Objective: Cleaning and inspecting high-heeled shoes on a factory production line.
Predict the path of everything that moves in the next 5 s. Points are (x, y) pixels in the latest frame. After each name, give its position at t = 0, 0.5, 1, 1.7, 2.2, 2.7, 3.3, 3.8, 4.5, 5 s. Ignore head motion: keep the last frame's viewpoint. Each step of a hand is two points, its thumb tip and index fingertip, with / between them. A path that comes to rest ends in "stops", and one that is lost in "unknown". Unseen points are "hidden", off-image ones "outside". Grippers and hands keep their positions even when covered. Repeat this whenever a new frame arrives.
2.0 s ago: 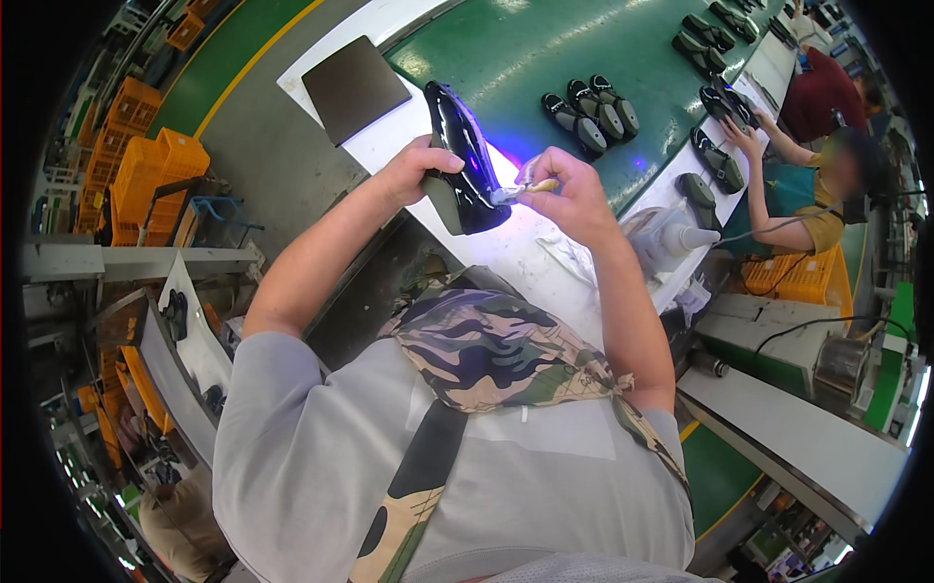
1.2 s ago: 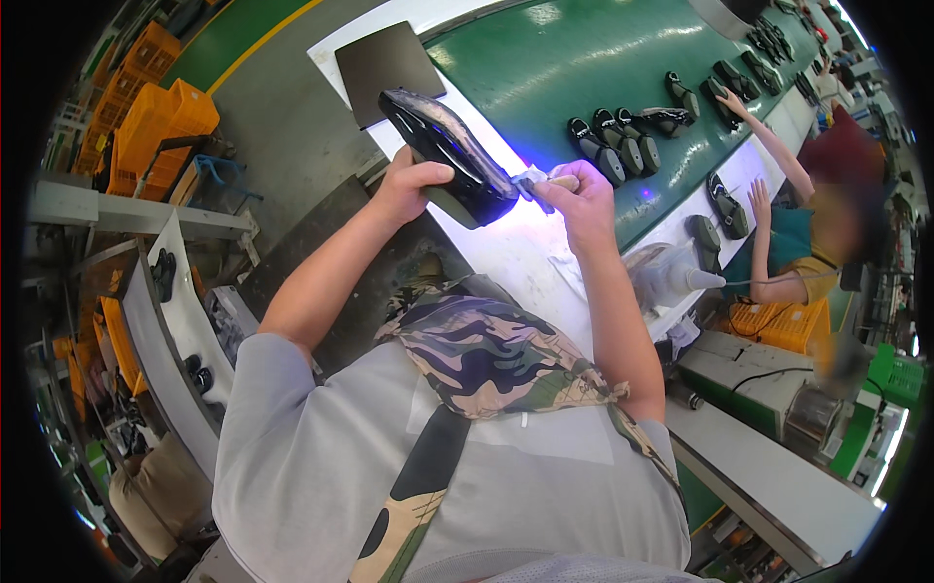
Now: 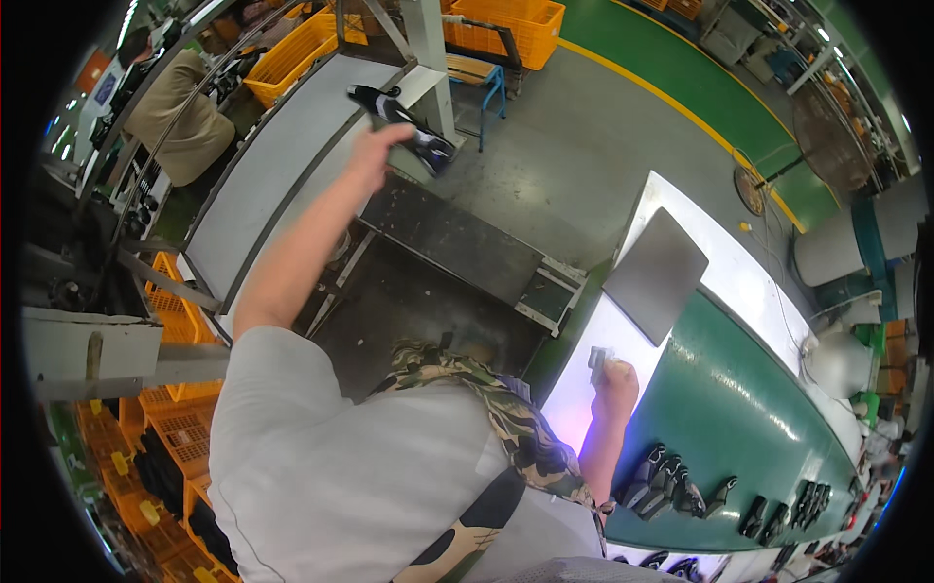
small cloth-tipped brush: (601, 361) (596, 358) (587, 413) (542, 549) (562, 541) (646, 508) (624, 487) (636, 513) (593, 485) (591, 431)
glossy black wedge shoe: (403, 131) (225, 190) hidden hidden hidden hidden (265, 278) stops
glossy black wedge shoe: (642, 477) (642, 477) (642, 477) (646, 470) (674, 496) (649, 555) (611, 569) (597, 570) (606, 542) (595, 483)
left hand: (407, 129)/(404, 125) (229, 191)/(221, 191) (294, 145)/(282, 138) (648, 443)/(625, 426) (653, 441)/(656, 443) (615, 477)/(645, 477) (592, 464)/(618, 468) (548, 491)/(587, 483) (588, 447)/(605, 435) (562, 378)/(585, 371)
right hand: (607, 362)/(615, 363) (601, 356)/(608, 357) (604, 419)/(607, 419) (549, 551)/(548, 553) (564, 546)/(562, 550) (642, 509)/(645, 514) (622, 489)/(630, 490) (632, 513)/(638, 518) (587, 488)/(600, 492) (592, 435)/(602, 436)

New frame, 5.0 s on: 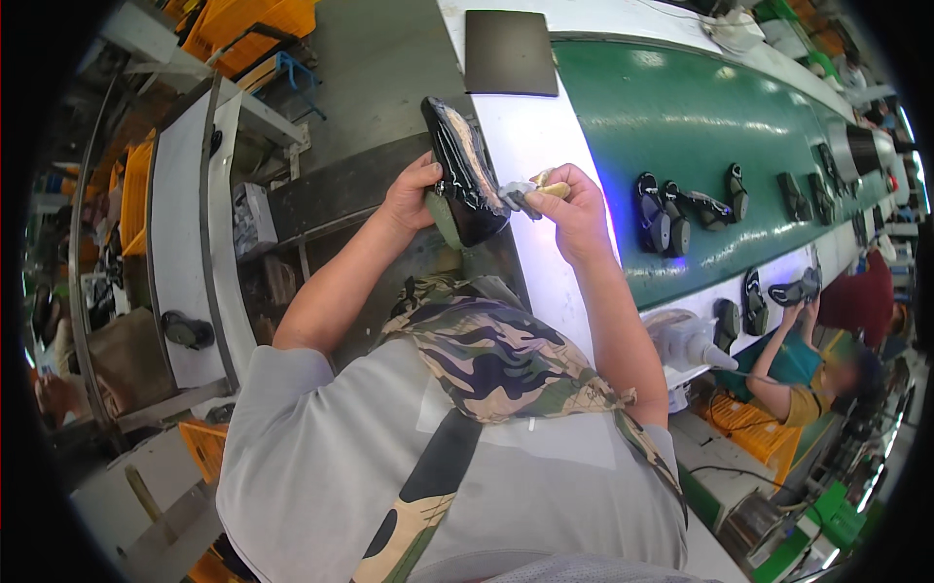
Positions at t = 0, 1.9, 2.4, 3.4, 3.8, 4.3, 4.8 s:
small cloth-tipped brush: (531, 194) (633, 323) (615, 401) (613, 382) (680, 361) (720, 232) (718, 244)
glossy black wedge shoe: (652, 213) (652, 213) (657, 204) (660, 213) (709, 188) (661, 201) (680, 234)
left hand: (443, 167)/(471, 148) (569, 186)/(563, 184) (673, 221)/(654, 219) (645, 226)/(651, 229) (690, 194)/(705, 194) (652, 209)/(683, 189) (648, 239)/(684, 221)
right hand: (535, 197)/(549, 190) (639, 319)/(641, 320) (624, 407)/(623, 410) (624, 382)/(626, 389) (681, 354)/(683, 360) (714, 232)/(723, 241) (715, 247)/(724, 251)

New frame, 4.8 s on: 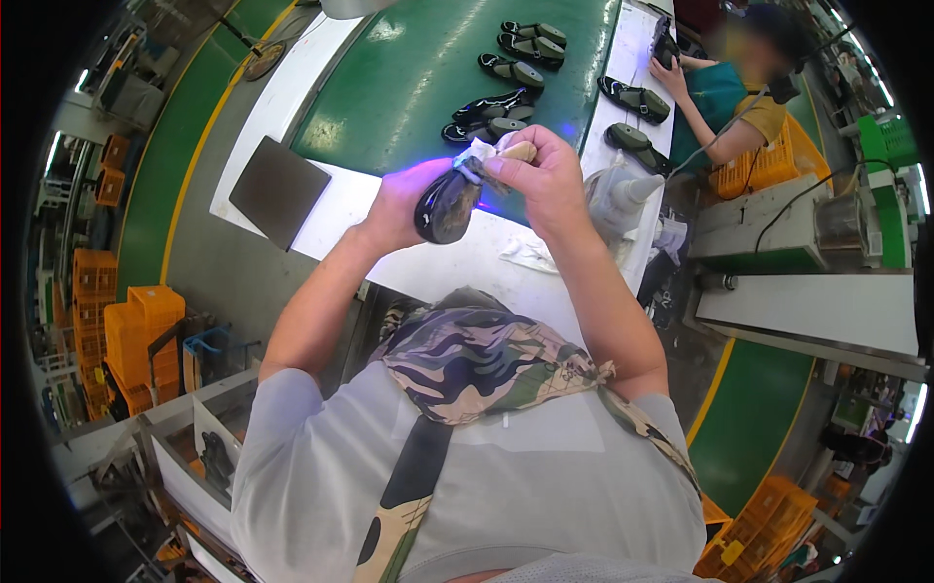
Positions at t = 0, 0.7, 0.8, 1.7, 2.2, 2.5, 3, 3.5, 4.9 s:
small cloth-tipped brush: (493, 157) (521, 157) (523, 169) (528, 222) (475, 229) (396, 254) (371, 274) (426, 256) (591, 295)
glossy black wedge shoe: (450, 204) (491, 238) (494, 241) (458, 244) (376, 264) (321, 296) (158, 497) hidden hidden
left hand: (459, 216)/(462, 170) (484, 281)/(507, 222) (485, 282)/(509, 226) (449, 261)/(455, 221) (423, 278)/(394, 246) (377, 297)/(333, 275) (163, 485)/(154, 480) (228, 570)/(230, 577) (469, 130)/(479, 128)
right hand: (493, 164)/(507, 152) (524, 163)/(538, 154) (525, 174)/(539, 165) (529, 228)/(541, 216) (471, 230)/(481, 220) (391, 248)/(397, 236) (368, 267)/(368, 260) (430, 241)/(434, 234) (602, 287)/(606, 287)

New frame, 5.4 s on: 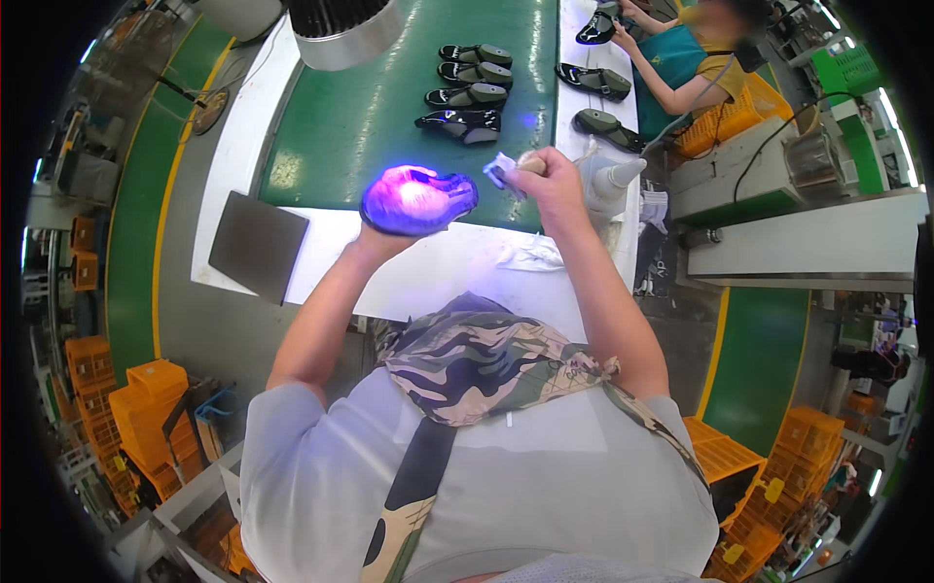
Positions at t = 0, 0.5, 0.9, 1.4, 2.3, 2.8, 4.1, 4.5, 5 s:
small cloth-tipped brush: (515, 169) (501, 173) (543, 172) (543, 151) (557, 246) (567, 233) (413, 279) (399, 305) (408, 297)
glossy black wedge shoe: (419, 200) (451, 233) (492, 218) (502, 233) (504, 241) (503, 253) (320, 393) outside outside
left hand: (448, 226)/(430, 178) (462, 226)/(457, 182) (482, 236)/(495, 190) (503, 266)/(504, 218) (497, 244)/(496, 219) (480, 256)/(488, 223) (363, 386)/(305, 375) (201, 556)/(177, 560) outside
right hand: (514, 173)/(526, 167) (501, 177)/(511, 168) (543, 177)/(554, 165) (541, 157)/(557, 150) (559, 255)/(572, 239) (569, 240)/(581, 228) (417, 276)/(421, 264) (399, 300)/(399, 289) (409, 291)/(405, 284)

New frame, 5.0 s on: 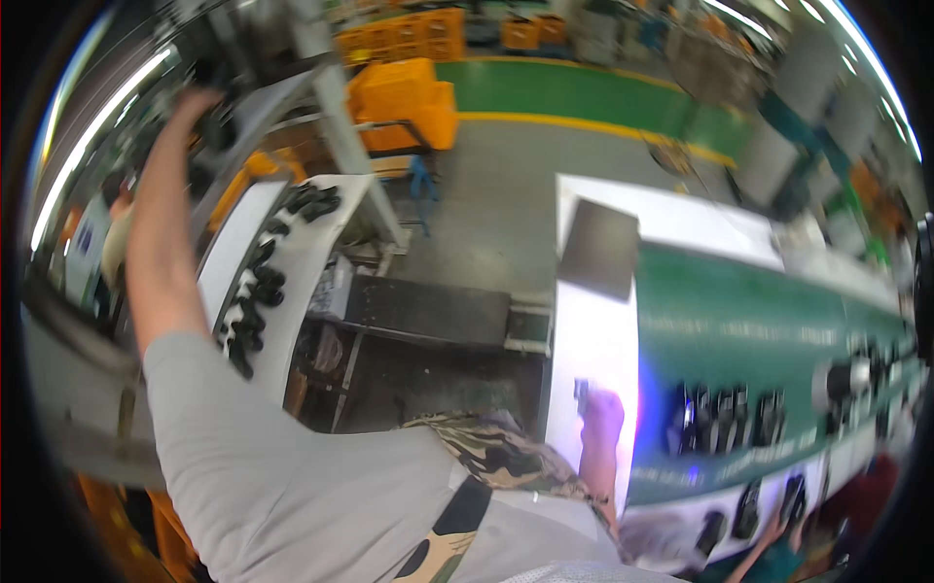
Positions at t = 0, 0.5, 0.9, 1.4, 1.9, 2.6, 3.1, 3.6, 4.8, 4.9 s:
small cloth-tipped brush: (585, 394) (608, 447) (614, 540) (628, 530) (623, 522) (615, 530) (610, 536) (629, 553) (723, 490) (723, 492)
glossy black wedge shoe: (682, 418) (682, 418) (682, 418) (682, 418) (682, 418) (664, 412) (673, 420) (712, 440) (690, 488) (689, 490)
left hand: (223, 97)/(210, 98) (488, 123)/(484, 114) (598, 414)/(597, 406) (603, 424)/(600, 414) (649, 396)/(640, 393) (669, 404)/(662, 404) (674, 412)/(671, 415) (694, 437)/(708, 430) (689, 465)/(711, 468) (688, 465)/(711, 469)
right hand: (592, 394)/(595, 390) (615, 445)/(617, 452) (614, 540)/(614, 543) (625, 534)/(626, 536) (619, 528)/(622, 528) (613, 530)/(610, 534) (610, 536)/(606, 541) (632, 552)/(629, 556) (721, 490)/(725, 496) (721, 491)/(725, 498)

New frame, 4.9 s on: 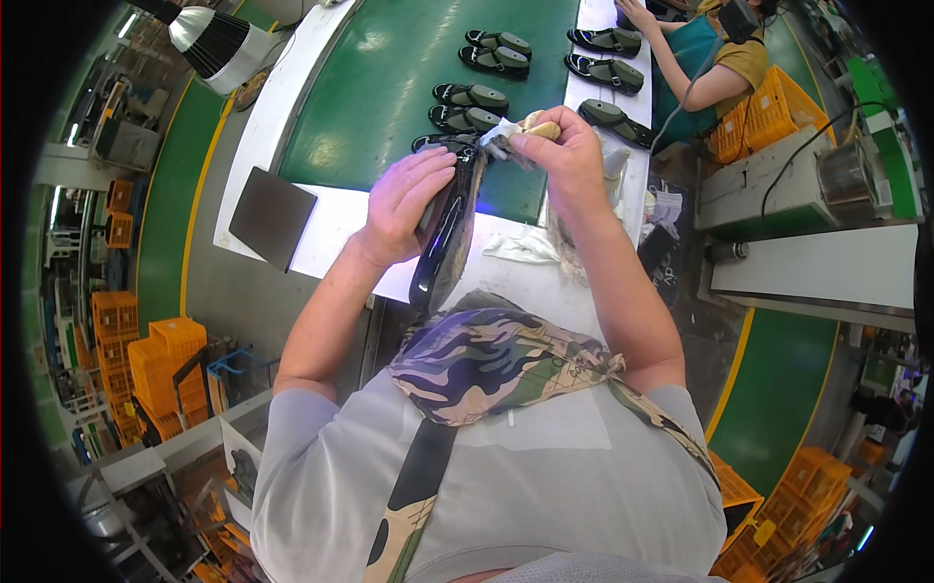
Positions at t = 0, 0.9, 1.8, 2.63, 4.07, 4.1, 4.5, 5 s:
small cloth-tipped brush: (520, 134) (528, 140) (524, 139) (515, 149) (487, 155) (486, 155) (475, 171) (468, 230)
glossy black wedge shoe: (448, 230) (453, 234) (454, 238) (458, 238) (456, 212) (455, 216) (437, 248) (426, 252)
left hand: (448, 196)/(450, 168) (452, 202)/(452, 172) (449, 204)/(450, 179) (455, 203)/(458, 177) (454, 253)/(455, 207) (453, 256)/(456, 209) (446, 273)/(460, 225) (426, 250)/(445, 224)
right hand: (515, 138)/(532, 129) (526, 143)/(543, 135) (521, 144)/(535, 136) (512, 151)/(528, 147) (482, 161)/(499, 155) (482, 159)/(499, 153) (474, 176)/(490, 170) (469, 234)/(487, 223)

